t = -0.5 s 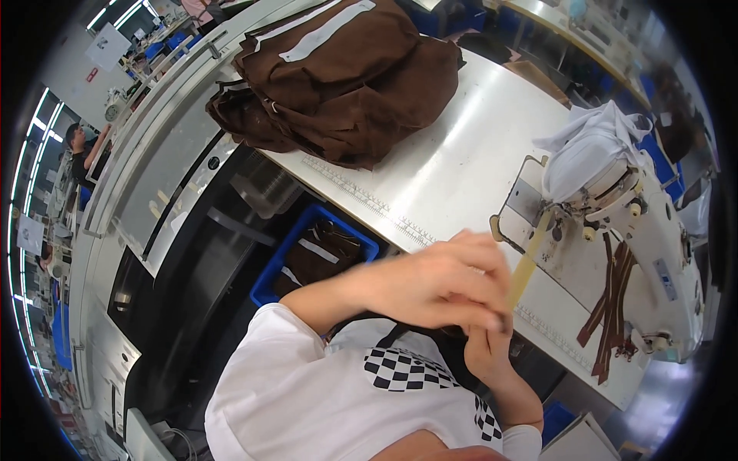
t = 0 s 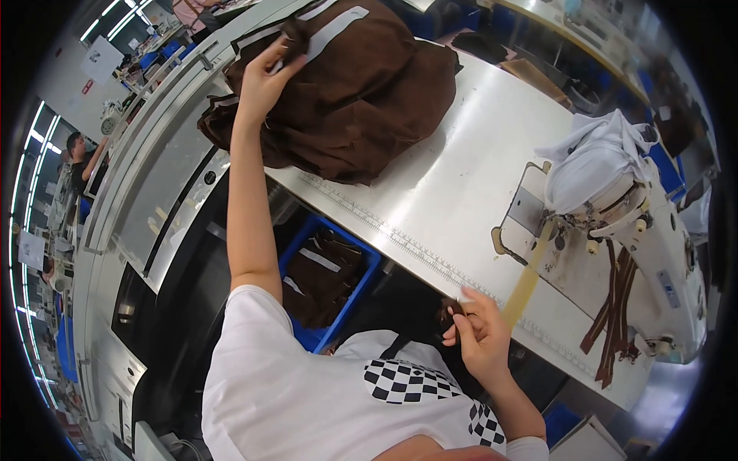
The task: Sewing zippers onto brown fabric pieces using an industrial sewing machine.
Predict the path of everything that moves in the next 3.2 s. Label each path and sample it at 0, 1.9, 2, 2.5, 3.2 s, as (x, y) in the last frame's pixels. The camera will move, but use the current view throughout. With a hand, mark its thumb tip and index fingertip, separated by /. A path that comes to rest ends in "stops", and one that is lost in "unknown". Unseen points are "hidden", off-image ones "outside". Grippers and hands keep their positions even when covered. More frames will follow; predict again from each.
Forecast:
brown fabric piece: (346, 81) (458, 262) stops
brown zipper with metal teeth: (452, 313) (513, 291) stops
left hand: (303, 58)/(296, 53) (532, 227)/(532, 222) (533, 228)/(534, 222) (534, 230)/(535, 224) (525, 222)/(522, 211)
right hand: (460, 315)/(454, 299) (541, 240)/(536, 240) (540, 240)/(536, 241) (539, 239)/(534, 239) (522, 266)/(533, 244)

